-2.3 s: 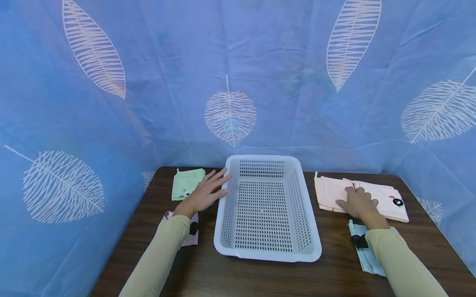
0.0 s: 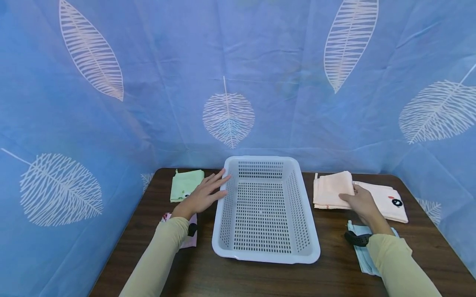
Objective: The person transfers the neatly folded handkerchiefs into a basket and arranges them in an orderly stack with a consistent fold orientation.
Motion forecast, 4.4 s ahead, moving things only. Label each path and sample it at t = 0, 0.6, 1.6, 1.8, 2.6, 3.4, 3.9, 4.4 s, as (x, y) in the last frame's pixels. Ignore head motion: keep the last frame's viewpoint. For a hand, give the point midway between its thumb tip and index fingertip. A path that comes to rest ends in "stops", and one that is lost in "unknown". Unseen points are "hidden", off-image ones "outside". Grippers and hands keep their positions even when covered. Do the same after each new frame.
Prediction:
plain pale pink folded handkerchief: (333, 191) (333, 184) (333, 169) (329, 166) (314, 166) (296, 169) (285, 166) (277, 168)
right hand: (352, 189) (352, 181) (351, 164) (346, 161) (331, 162) (314, 164) (303, 163) (296, 163)

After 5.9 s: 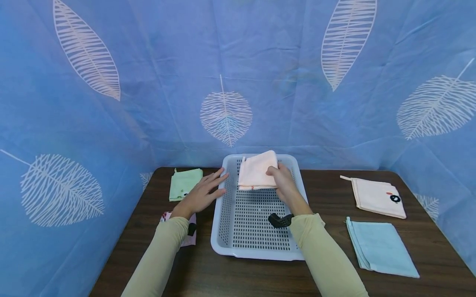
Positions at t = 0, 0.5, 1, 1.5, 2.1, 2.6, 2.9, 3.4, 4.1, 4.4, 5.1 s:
plain pale pink folded handkerchief: (258, 172) (258, 177) (257, 180) (258, 186) (257, 189) stops
right hand: (276, 166) (274, 171) (271, 175) (270, 180) (272, 186) (277, 185) (272, 183) (267, 182) (266, 172) (265, 169) (270, 168)

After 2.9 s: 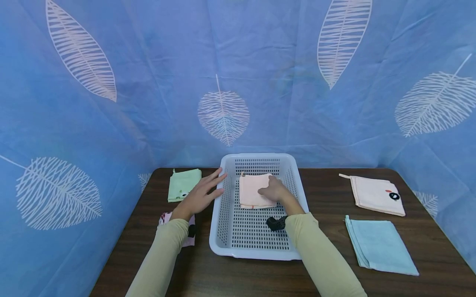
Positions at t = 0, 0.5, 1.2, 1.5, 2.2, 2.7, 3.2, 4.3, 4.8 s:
right hand: (271, 183) (266, 181) (264, 171) (263, 168) (268, 167) (278, 165) (286, 165) (314, 169) (329, 174)

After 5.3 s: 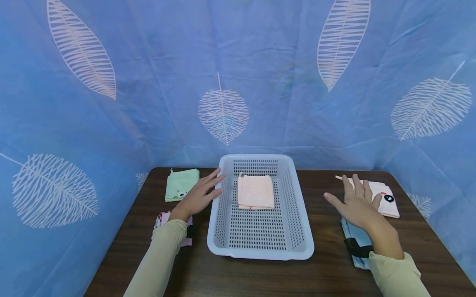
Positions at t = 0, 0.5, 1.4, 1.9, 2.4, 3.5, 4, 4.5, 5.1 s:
right hand: (342, 183) (359, 192) (374, 214) (373, 223) (380, 230) (389, 247) (389, 248) unknown

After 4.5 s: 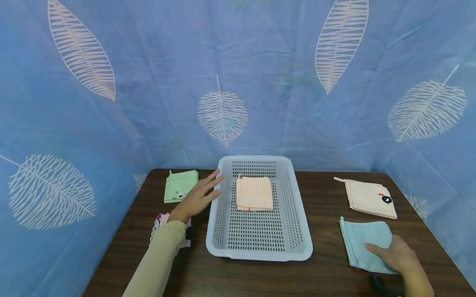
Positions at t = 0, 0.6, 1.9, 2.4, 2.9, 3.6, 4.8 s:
light blue folded handkerchief: (369, 245) (367, 243) (360, 228) (356, 221) (353, 213) (351, 202) (338, 187)

